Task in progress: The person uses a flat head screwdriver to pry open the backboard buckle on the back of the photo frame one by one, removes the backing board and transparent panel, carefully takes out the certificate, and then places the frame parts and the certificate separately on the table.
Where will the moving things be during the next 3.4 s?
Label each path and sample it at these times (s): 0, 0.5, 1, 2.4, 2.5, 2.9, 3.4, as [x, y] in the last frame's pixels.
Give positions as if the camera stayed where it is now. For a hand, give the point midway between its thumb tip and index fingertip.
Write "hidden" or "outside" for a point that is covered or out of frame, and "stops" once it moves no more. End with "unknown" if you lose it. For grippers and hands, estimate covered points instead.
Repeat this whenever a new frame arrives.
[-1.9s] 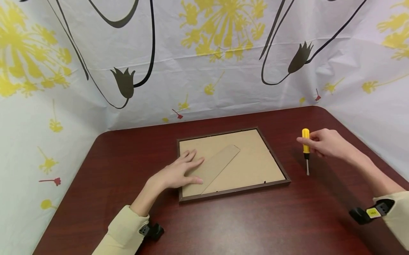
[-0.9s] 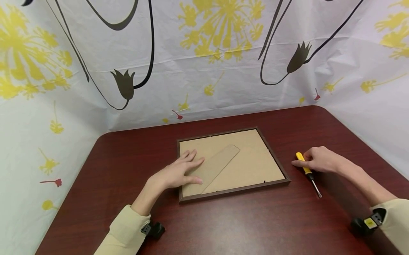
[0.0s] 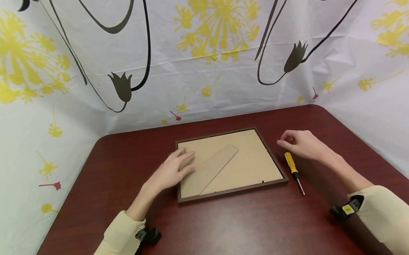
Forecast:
brown backing board with stand: [228, 162] [228, 162] [228, 162] [237, 154] [239, 155] stops
left hand: [198, 160] [190, 160] [186, 160] [183, 159] stops
right hand: [283, 144] [254, 144] [235, 149] [243, 144] [244, 144] [247, 145] [261, 143]

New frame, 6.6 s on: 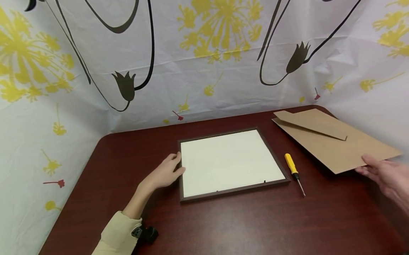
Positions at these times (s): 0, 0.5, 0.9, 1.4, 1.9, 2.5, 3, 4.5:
paper certificate: [230, 162] [230, 162] [230, 162] [231, 169] [231, 171] [231, 170] [231, 169] [239, 168]
dark wooden photo frame: [231, 164] [231, 164] [232, 164] [233, 171] [241, 177] stops

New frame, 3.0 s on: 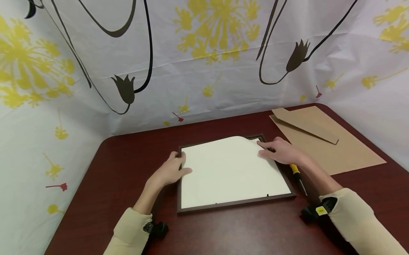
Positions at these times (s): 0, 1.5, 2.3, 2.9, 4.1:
paper certificate: [231, 170] [239, 168] [234, 165] [221, 168] [202, 132]
left hand: [191, 161] [195, 161] [232, 149] [245, 160] [158, 138]
right hand: [262, 148] [276, 135] [258, 131] [242, 143] [245, 137]

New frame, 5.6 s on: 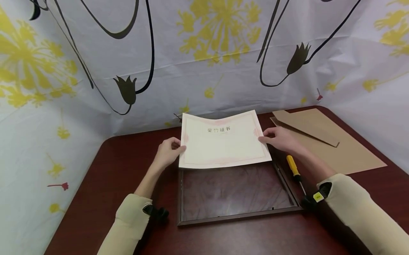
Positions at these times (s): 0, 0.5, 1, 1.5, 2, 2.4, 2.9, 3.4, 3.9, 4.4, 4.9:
paper certificate: [223, 142] [224, 143] [225, 137] [230, 138] [233, 140] stops
dark wooden photo frame: [236, 183] [236, 197] [238, 207] [238, 207] [238, 207] [238, 207] [238, 207] [238, 207] [238, 203] [237, 200] [234, 198]
transparent panel: [235, 187] [236, 198] [238, 207] [238, 207] [238, 207] [238, 207] [238, 207] [238, 207] [238, 203] [237, 200] [234, 198]
left hand: [187, 147] [187, 152] [188, 146] [195, 148] [199, 150] [195, 147] [184, 156] [182, 171] [184, 174] [184, 167] [185, 161]
right hand: [264, 140] [267, 143] [268, 137] [271, 136] [274, 138] [277, 136] [275, 148] [272, 162] [275, 160] stops

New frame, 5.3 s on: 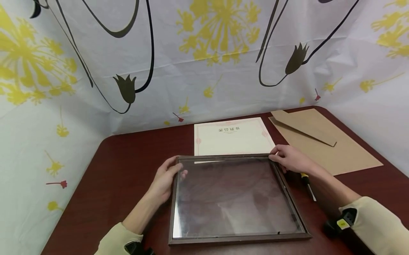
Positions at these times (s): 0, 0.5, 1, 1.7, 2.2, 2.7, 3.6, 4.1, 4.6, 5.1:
transparent panel: [233, 196] [234, 199] [234, 201] [232, 199] [231, 198] [220, 191] [176, 147] [150, 136] [143, 143] [143, 150]
left hand: [184, 161] [183, 170] [182, 172] [186, 166] [189, 168] [179, 160] [137, 129] [111, 122] [101, 131] [105, 137]

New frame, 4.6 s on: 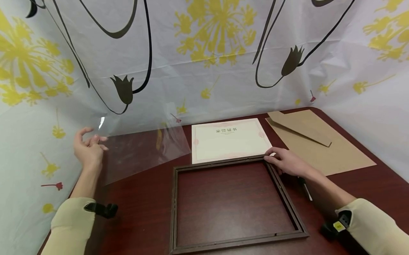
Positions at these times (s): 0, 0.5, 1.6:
transparent panel: [141, 144] [140, 150] [149, 152]
left hand: [98, 132] [102, 138] [120, 149]

